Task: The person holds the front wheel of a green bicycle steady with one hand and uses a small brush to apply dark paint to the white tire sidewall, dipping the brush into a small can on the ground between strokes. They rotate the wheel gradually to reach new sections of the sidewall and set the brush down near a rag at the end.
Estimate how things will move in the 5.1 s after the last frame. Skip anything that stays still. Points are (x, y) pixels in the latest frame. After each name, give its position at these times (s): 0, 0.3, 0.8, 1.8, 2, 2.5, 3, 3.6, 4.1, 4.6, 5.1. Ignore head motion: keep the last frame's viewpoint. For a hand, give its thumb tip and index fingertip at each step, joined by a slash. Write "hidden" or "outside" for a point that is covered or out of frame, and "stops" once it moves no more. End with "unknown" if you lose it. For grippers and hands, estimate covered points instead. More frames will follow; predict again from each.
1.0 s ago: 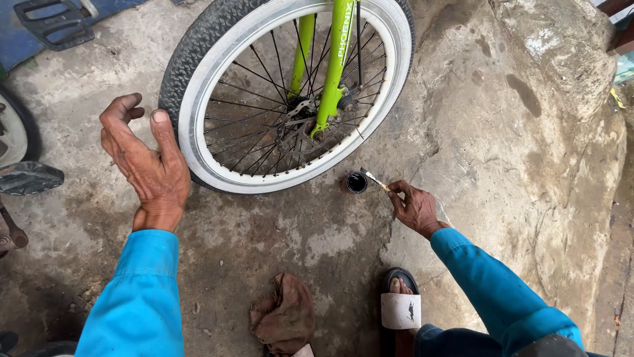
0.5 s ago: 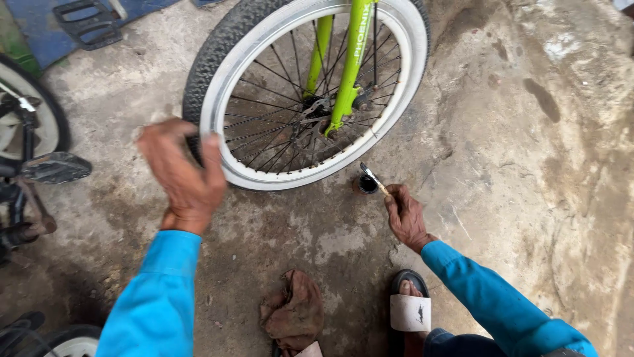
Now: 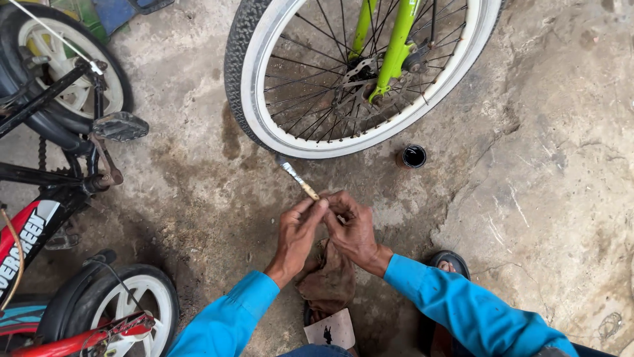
small wooden-handled paintbrush: (304, 185) (252, 189) (269, 215) (172, 101) (194, 103) (204, 106) (207, 104) stops
brown rag: (328, 281) (328, 281) (319, 270) (282, 175) (274, 172) (265, 162) stops
left hand: (324, 206)/(331, 199) (269, 194)/(277, 185) (290, 217)/(289, 216) (213, 105)/(205, 96) (232, 104)/(219, 92) (238, 105)/(228, 92) stops
right hand: (322, 208)/(322, 200) (333, 229)/(337, 223) (323, 252)/(327, 251) (284, 154)/(284, 140) (283, 143)/(282, 131) (277, 132)/(274, 123) (279, 126)/(272, 120) (285, 133)/(278, 121) (287, 131)/(279, 121) (284, 126)/(276, 116) (282, 131)/(269, 124)

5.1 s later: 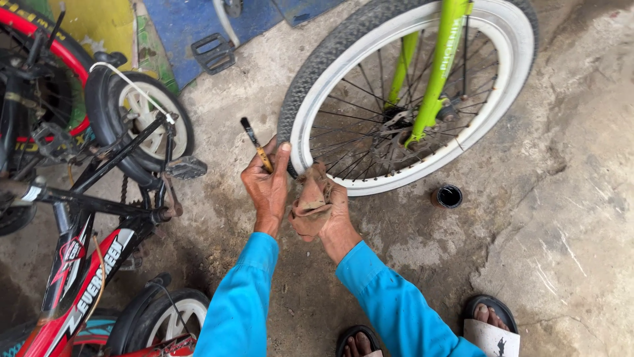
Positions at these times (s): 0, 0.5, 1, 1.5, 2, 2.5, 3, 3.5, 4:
small wooden-handled paintbrush: (260, 149) (241, 166) (262, 201) (288, 212) (300, 213) (326, 216) (317, 211) (325, 219) (327, 216)
brown rag: (311, 206) (318, 283) (323, 277) (346, 258) (366, 247) (363, 239) (350, 229) (363, 235) (371, 203)
left hand: (287, 147)/(278, 136) (266, 162)/(267, 159) (280, 198)/(288, 210) (308, 211)/(307, 222) (320, 214)/(318, 224) (345, 225)/(340, 220) (334, 221)/(333, 236) (344, 230)/(343, 238) (346, 225)/(345, 232)
right hand: (322, 172)/(310, 166) (308, 260)/(312, 264) (316, 269)/(317, 266) (339, 238)/(334, 236) (362, 227)/(360, 223) (365, 217)/(356, 213) (353, 227)/(351, 226) (369, 212)/(367, 206) (369, 187)/(368, 174)

